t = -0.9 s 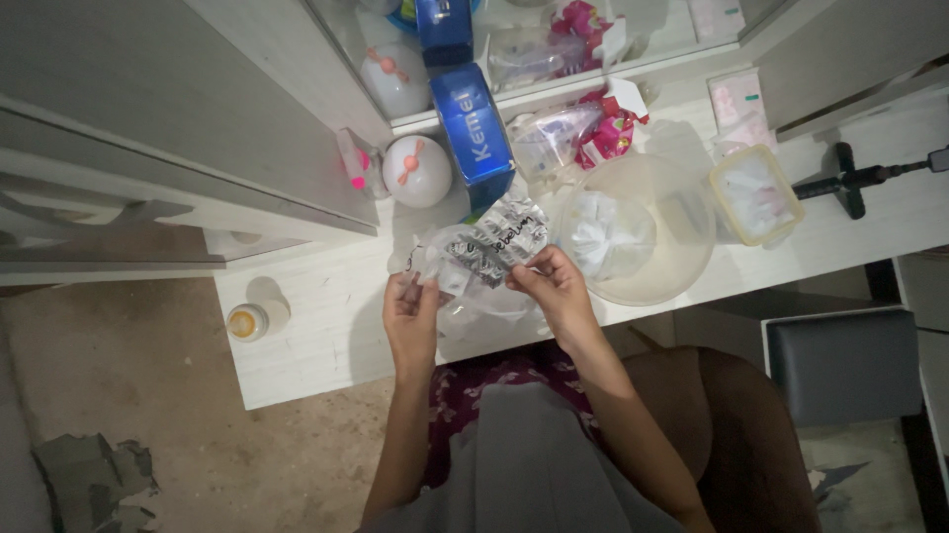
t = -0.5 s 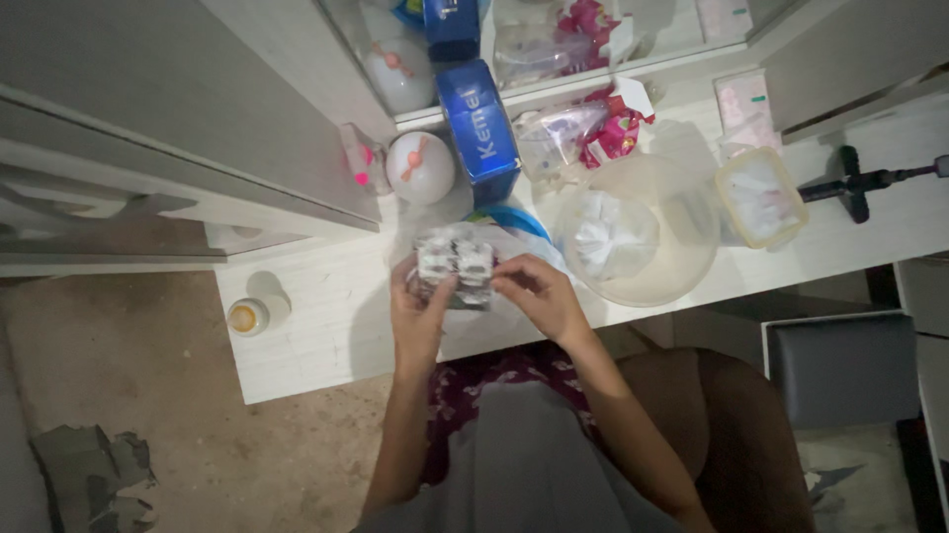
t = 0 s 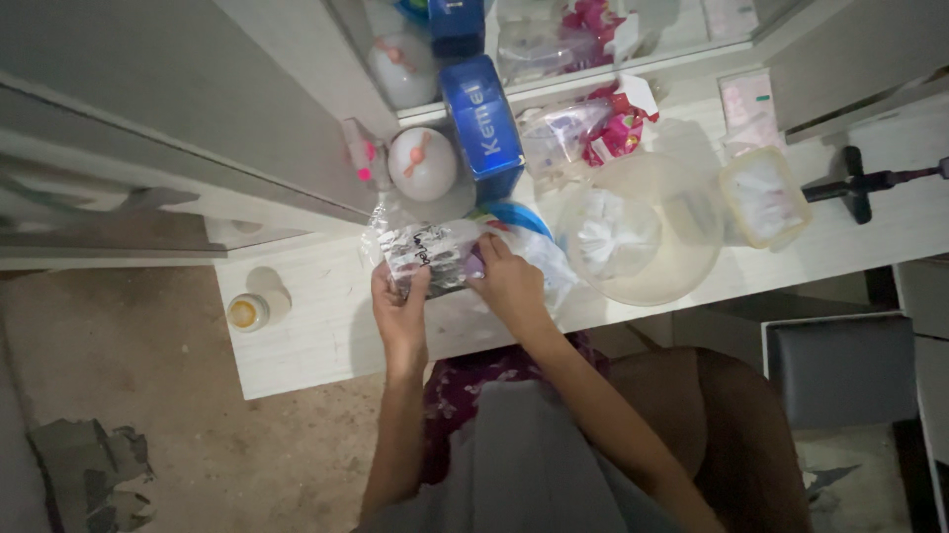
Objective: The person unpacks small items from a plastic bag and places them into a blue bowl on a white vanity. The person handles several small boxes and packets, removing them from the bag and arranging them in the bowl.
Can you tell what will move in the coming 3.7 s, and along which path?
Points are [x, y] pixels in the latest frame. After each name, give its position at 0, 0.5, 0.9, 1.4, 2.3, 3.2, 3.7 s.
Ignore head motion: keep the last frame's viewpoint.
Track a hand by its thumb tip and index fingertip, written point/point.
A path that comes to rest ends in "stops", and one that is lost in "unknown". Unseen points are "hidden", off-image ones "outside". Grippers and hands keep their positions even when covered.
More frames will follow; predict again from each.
silver foil blister packs in clear wrapper: [424, 253] [407, 253] [390, 251] [397, 255] [441, 265] [432, 267] [447, 262]
small purple packet: [473, 266] [482, 273] [515, 285] [528, 276] [483, 286] [537, 272] [505, 283]
thin white plastic bag: [537, 269] [504, 272] [481, 285] [483, 288] [503, 334] [501, 311] [506, 321]
left hand: [423, 271]/[401, 251] [415, 270]/[392, 252] [400, 264]/[380, 253] [407, 268]/[385, 258] [447, 282]/[435, 259] [438, 281]/[411, 259] [453, 291]/[427, 264]
right hand: [472, 271]/[483, 239] [479, 285]/[477, 260] [521, 295]/[517, 276] [526, 281]/[525, 265] [518, 309]/[495, 303] [537, 285]/[540, 271] [514, 294]/[523, 265]

